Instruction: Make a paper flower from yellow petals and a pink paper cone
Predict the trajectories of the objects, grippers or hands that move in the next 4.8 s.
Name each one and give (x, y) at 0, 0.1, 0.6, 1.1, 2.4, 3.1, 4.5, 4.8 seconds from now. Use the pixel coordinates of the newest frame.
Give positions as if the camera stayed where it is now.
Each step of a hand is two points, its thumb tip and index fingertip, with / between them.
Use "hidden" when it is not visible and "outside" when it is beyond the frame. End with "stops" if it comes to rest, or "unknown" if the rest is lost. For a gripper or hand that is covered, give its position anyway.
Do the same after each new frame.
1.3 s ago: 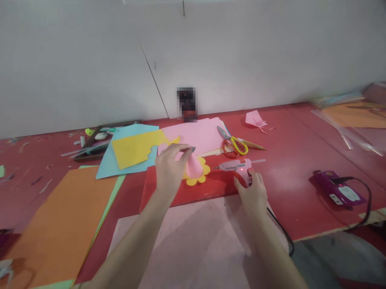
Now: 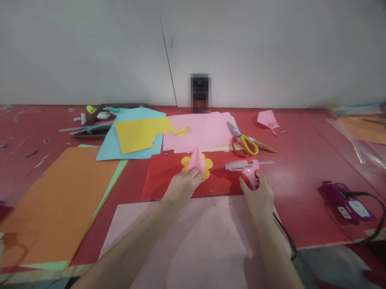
pink hot glue gun: (248, 168) (248, 168) (247, 167) (236, 168) (235, 167) (238, 165) (252, 165) (252, 165)
left hand: (202, 179)/(198, 181) (201, 179)/(200, 180) (200, 177)/(201, 179) (197, 175)/(197, 179) (197, 175)/(197, 180) (199, 175)/(199, 178) (201, 177)/(204, 166) (199, 178)/(203, 170)
right hand: (242, 179)/(252, 173) (242, 179)/(252, 173) (242, 178)/(251, 173) (234, 179)/(240, 172) (234, 178)/(239, 171) (235, 176)/(242, 170) (245, 175)/(256, 170) (244, 175)/(256, 169)

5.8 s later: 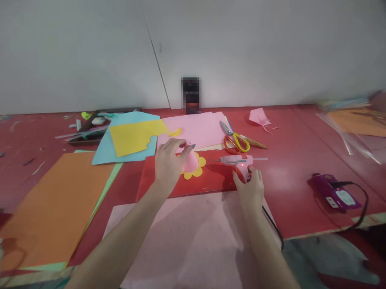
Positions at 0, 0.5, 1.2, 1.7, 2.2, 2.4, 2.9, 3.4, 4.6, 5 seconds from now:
pink hot glue gun: (242, 162) (242, 162) (242, 162) (243, 163) (243, 162) (244, 163) (243, 162) (243, 162) (220, 168) (220, 168)
left hand: (191, 146)/(189, 147) (189, 145)/(195, 145) (191, 181)/(191, 180) (188, 181)/(189, 180) (189, 181)/(186, 180) (190, 181)/(187, 179) (203, 191)/(201, 179) (199, 186)/(200, 174) (186, 176)/(190, 175) (186, 177)/(190, 175)
right hand: (236, 172)/(246, 166) (236, 172)/(246, 166) (235, 172)/(247, 166) (236, 173)/(248, 167) (236, 173)/(247, 167) (236, 173)/(248, 167) (236, 172)/(247, 167) (235, 173)/(247, 167) (219, 178)/(224, 171) (220, 178)/(224, 171)

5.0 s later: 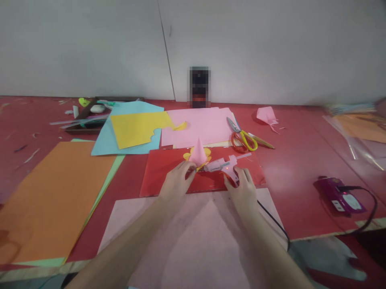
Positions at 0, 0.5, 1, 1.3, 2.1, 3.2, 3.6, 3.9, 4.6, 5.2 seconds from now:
pink hot glue gun: (227, 165) (232, 165) (235, 164) (237, 163) (247, 160) (250, 160) stops
left hand: (192, 172)/(196, 171) (192, 173)/(196, 171) (193, 173)/(196, 172) (193, 173)/(196, 171) (197, 173)/(200, 174) (196, 180)/(203, 177) (217, 182)/(212, 168) (211, 178)/(212, 169) (194, 131)/(195, 130) (190, 138)/(192, 129)
right hand: (227, 176)/(231, 169) (232, 175)/(236, 169) (234, 175)/(238, 169) (235, 174)/(240, 168) (240, 170)/(251, 164) (243, 169)/(254, 164) stops

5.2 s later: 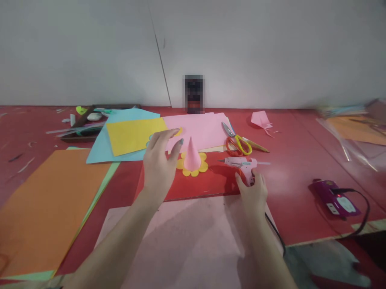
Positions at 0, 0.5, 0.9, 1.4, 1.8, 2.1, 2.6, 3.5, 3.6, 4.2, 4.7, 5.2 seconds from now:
pink hot glue gun: (246, 164) (246, 164) (246, 164) (246, 165) (245, 165) (246, 165) (248, 164) (246, 165) (245, 165) (231, 167) (226, 167) (226, 168)
left hand: (183, 146)/(185, 137) (193, 181)/(194, 173) (193, 181)/(194, 175) (180, 166)/(182, 163) (185, 169)/(186, 170) (193, 175)/(194, 175) (201, 176)/(204, 172) (192, 173)/(194, 172) stops
right hand: (238, 174)/(250, 169) (238, 174)/(250, 169) (238, 175)/(251, 170) (238, 175)/(250, 169) (237, 175)/(249, 170) (238, 175)/(249, 170) (239, 174)/(252, 169) (239, 175)/(250, 170) (238, 175)/(249, 170) (228, 179)/(236, 171) (225, 178)/(230, 170) (226, 178)/(230, 170)

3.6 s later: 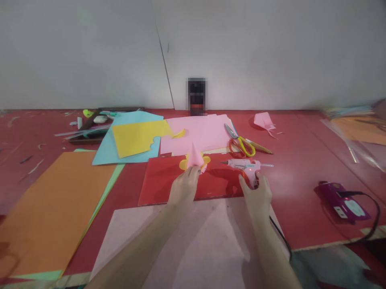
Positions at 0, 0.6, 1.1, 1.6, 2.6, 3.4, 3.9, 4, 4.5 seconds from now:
pink hot glue gun: (249, 166) (234, 169) (229, 169) (229, 169) (233, 167) (235, 165) (237, 164) (242, 164) (255, 166)
left hand: (196, 174)/(198, 174) (196, 175)/(199, 174) (196, 174)/(199, 174) (197, 174)/(199, 174) (197, 175)/(200, 175) (197, 176)/(199, 176) (201, 177)/(202, 178) (202, 178)/(203, 179) (212, 186)/(210, 176)
right hand: (241, 177)/(253, 171) (232, 180)/(239, 172) (229, 180)/(234, 172) (229, 180)/(234, 172) (232, 178)/(237, 170) (234, 176)/(239, 168) (232, 175)/(242, 168) (236, 174)/(248, 168) (247, 173)/(261, 169)

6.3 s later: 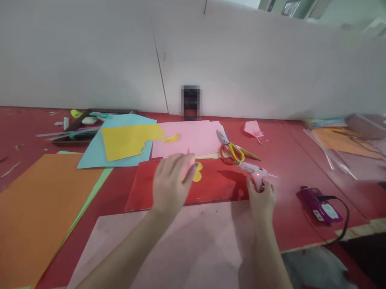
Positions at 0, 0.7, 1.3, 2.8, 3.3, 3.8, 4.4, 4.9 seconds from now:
pink paper cone with yellow petals: (194, 169) (187, 167) (190, 175) (187, 177) (188, 174) (192, 171) stops
pink hot glue gun: (256, 173) (263, 179) stops
left hand: (195, 167)/(196, 159) (190, 147)/(189, 148) (190, 162)/(192, 159) (191, 166)/(188, 161) (191, 165)/(188, 156) (188, 162)/(190, 157) (195, 167)/(194, 158) (194, 167)/(194, 159)
right hand: (250, 180)/(259, 178) (228, 182)/(225, 176) (202, 192)/(194, 184) (198, 193)/(188, 186) (203, 190)/(193, 184) (209, 188)/(200, 181) stops

